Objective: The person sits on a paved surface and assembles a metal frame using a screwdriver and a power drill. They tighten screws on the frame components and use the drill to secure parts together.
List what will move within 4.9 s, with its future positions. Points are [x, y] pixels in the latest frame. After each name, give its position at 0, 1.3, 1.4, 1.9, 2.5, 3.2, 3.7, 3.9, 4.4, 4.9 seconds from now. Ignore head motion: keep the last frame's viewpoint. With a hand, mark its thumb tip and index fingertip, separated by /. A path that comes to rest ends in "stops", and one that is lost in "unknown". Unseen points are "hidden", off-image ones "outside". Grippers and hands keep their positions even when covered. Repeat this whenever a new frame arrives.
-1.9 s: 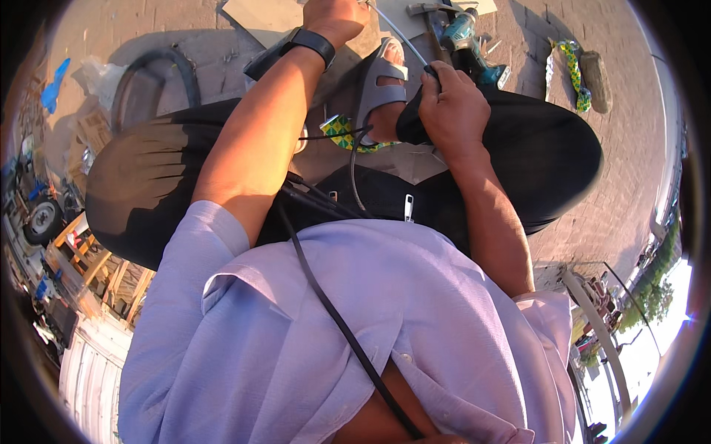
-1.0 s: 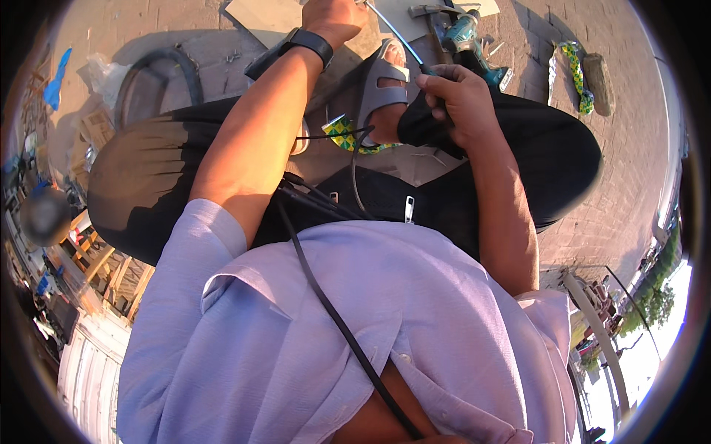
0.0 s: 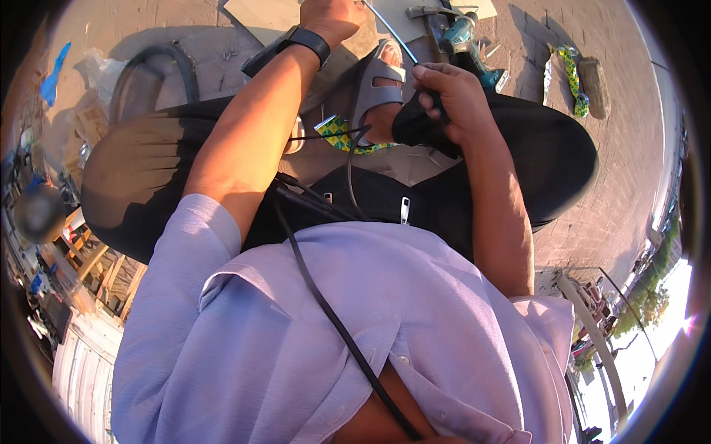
green-handled screwdriver: [410, 55] [411, 54] [410, 53] [410, 50] [413, 54] [421, 70] [438, 88] [441, 97] [444, 114] [441, 109]
metal-framed square panel: [338, 53] [336, 53] [336, 52] [335, 51] [336, 51] [342, 58] [360, 57] [378, 46] [393, 57] [391, 48]
left hand: [355, 4]/outside [355, 2]/outside [355, 3]/outside [353, 3]/outside [357, 1]/outside [361, 11]/outside [365, 43]/[364, 25] [370, 50]/[373, 34] [384, 74]/[381, 58] [380, 63]/[387, 40]
right hand: [419, 65]/[417, 66] [418, 68]/[424, 63] [419, 64]/[414, 67] [424, 59]/[420, 61] [424, 63]/[417, 67] [428, 87]/[421, 90] [446, 110]/[442, 110] [447, 118]/[443, 117] [450, 135]/[446, 133] [447, 131]/[445, 129]

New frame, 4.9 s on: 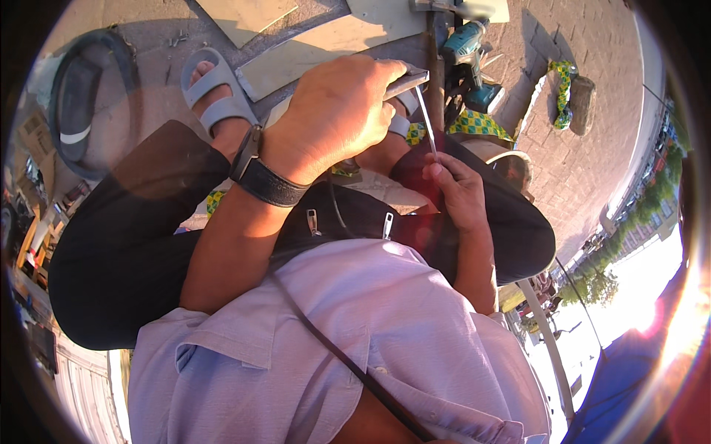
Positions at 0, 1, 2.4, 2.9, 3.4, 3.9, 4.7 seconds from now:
green-handled screwdriver: [431, 138] [426, 122] [418, 122] [428, 128] [467, 138] [477, 143] [395, 68]
metal-framed square panel: [400, 82] [348, 65] [340, 77] [341, 73] [360, 74] [402, 112] [360, 53]
left hand: [383, 103]/[396, 67] [367, 25]/[364, 3] [365, 22]/outside [368, 26]/outside [363, 55]/[344, 33] [402, 104]/[391, 68] [353, 63]/[340, 37]
right hand: [433, 166]/[429, 158] [423, 150]/[435, 126] [419, 145]/[417, 127] [431, 147]/[416, 139] [455, 155]/[443, 165] [457, 178]/[450, 149] [395, 93]/[408, 76]

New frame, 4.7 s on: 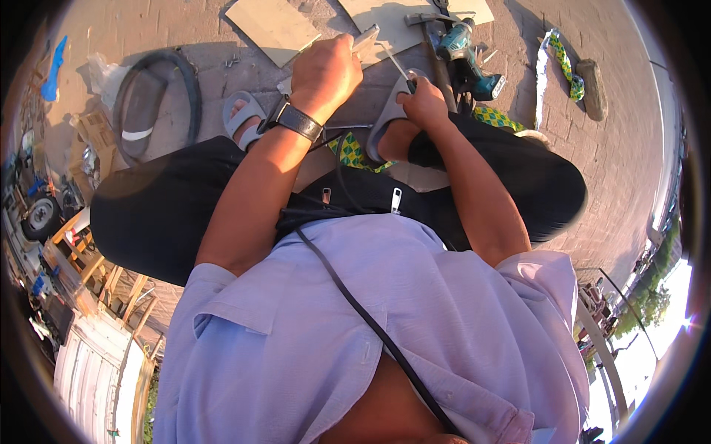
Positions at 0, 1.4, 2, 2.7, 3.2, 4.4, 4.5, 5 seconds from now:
green-handled screwdriver: [403, 73] [479, 66] [486, 54] [446, 54] [448, 57] [357, 97] [339, 97] [343, 79]
metal-framed square panel: [361, 50] [341, 74] [347, 43] [316, 65] [306, 57] [283, 41] [295, 45] [299, 42]
left hand: [356, 56]/[345, 42] [362, 137]/[400, 118] [341, 114]/[375, 86] [274, 68]/[272, 56] [224, 64]/[227, 45] [277, 50]/[279, 46] [281, 52]/[280, 47] [283, 50]/[285, 45]
right hand: [407, 93]/[417, 80] [429, 39]/[414, 35] [422, 37]/[414, 18] [404, 35]/[405, 42] [401, 54]/[403, 47] [353, 76]/[352, 77] [336, 79]/[338, 84] [330, 75]/[334, 75]

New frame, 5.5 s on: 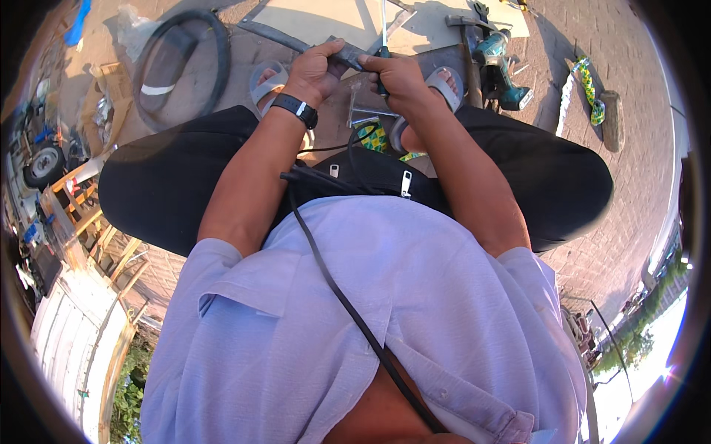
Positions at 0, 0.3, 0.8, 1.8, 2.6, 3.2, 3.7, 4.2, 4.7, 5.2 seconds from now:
green-handled screwdriver: [384, 44] [409, 37] [417, 31] [386, 17] stops
metal-framed square panel: [328, 22] [305, 17] [325, 37] [321, 38] [322, 38] [327, 36] [327, 42] stops
teal cordless drill: [497, 65] [497, 65] [497, 65] [496, 63] [497, 60] [525, 49] [431, 66] [427, 65] [427, 58] [418, 59]
left hand: [336, 38]/[340, 37] [323, 26]/[322, 24] [348, 50]/[348, 50] [365, 59]/[344, 23] [352, 51]/[346, 16] [359, 58]/[356, 20] [361, 58]/[356, 19] stops
right hand: [360, 58]/[363, 63] [396, 63]/[400, 70] [429, 76]/[439, 65] [495, 82]/[511, 73] [499, 80]/[513, 72] [510, 67]/[523, 65] [422, 93]/[426, 80] [418, 92]/[423, 81] [420, 84]/[423, 78] [413, 88]/[420, 80]

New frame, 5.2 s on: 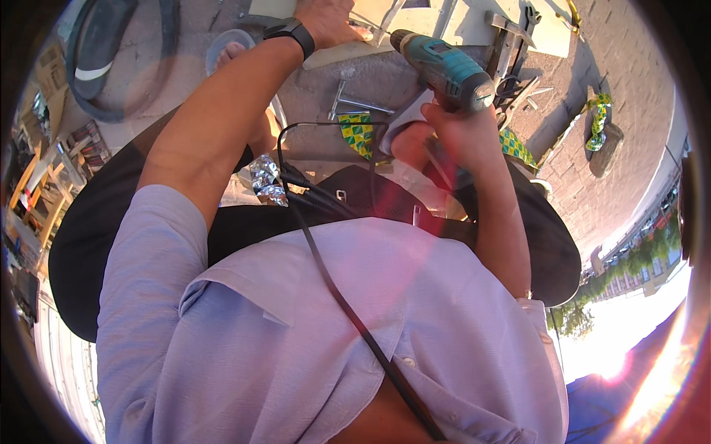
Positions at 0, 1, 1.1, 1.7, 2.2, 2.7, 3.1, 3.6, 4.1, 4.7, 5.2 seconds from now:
metal-framed square panel: [320, 6] [314, 10] [313, 11] [301, 12] [301, 9] [302, 9] [302, 9] [303, 8] [304, 7] [310, 3] outside
teal cordless drill: [448, 73] [448, 76] [447, 78] [413, 103] [399, 100] [402, 101] [404, 100] [404, 99] [399, 100] stops
right hand: [429, 110]/[438, 94] [425, 112]/[433, 95] [421, 114]/[428, 97] [406, 131]/[418, 112] [402, 135]/[409, 113] [402, 133]/[409, 113] [403, 136]/[410, 109] [404, 135]/[412, 108] [392, 130]/[413, 113] [393, 133]/[412, 115] [387, 133]/[411, 117]

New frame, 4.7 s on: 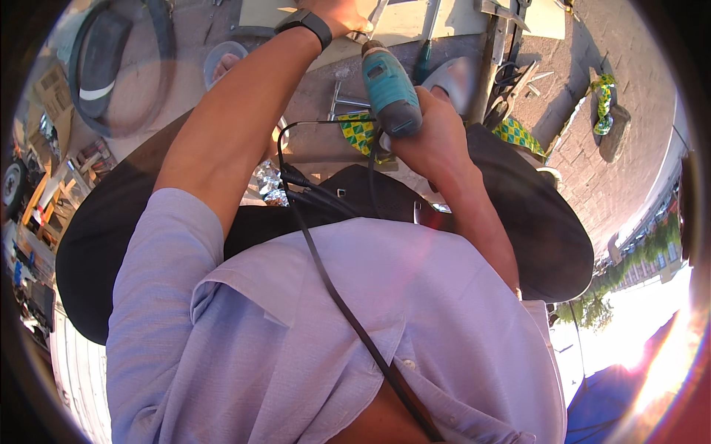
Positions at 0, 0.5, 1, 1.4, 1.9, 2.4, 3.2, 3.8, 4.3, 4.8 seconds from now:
metal-framed square panel: [295, 8] outside [301, 1] outside outside outside stops
teal cordless drill: [391, 91] [387, 94] [390, 94] [391, 91] [385, 84] hidden hidden hidden hidden [389, 59]
left hand: [364, 22]/outside [365, 12]/outside [361, 21]/outside [366, 6]/outside [360, 7]/outside [423, 66]/[384, 39] [420, 50]/[387, 53] [412, 52]/[384, 51] [411, 55]/[385, 54] [422, 60]/[391, 54]
right hand: [389, 128]/[407, 108] [383, 129]/[406, 111] [385, 128]/[407, 108] [383, 126]/[406, 107] [391, 121]/[402, 107] [383, 114]/[384, 103] [368, 89]/[369, 77] [359, 90]/[366, 80] [358, 97]/[368, 89] [365, 101]/[379, 97]

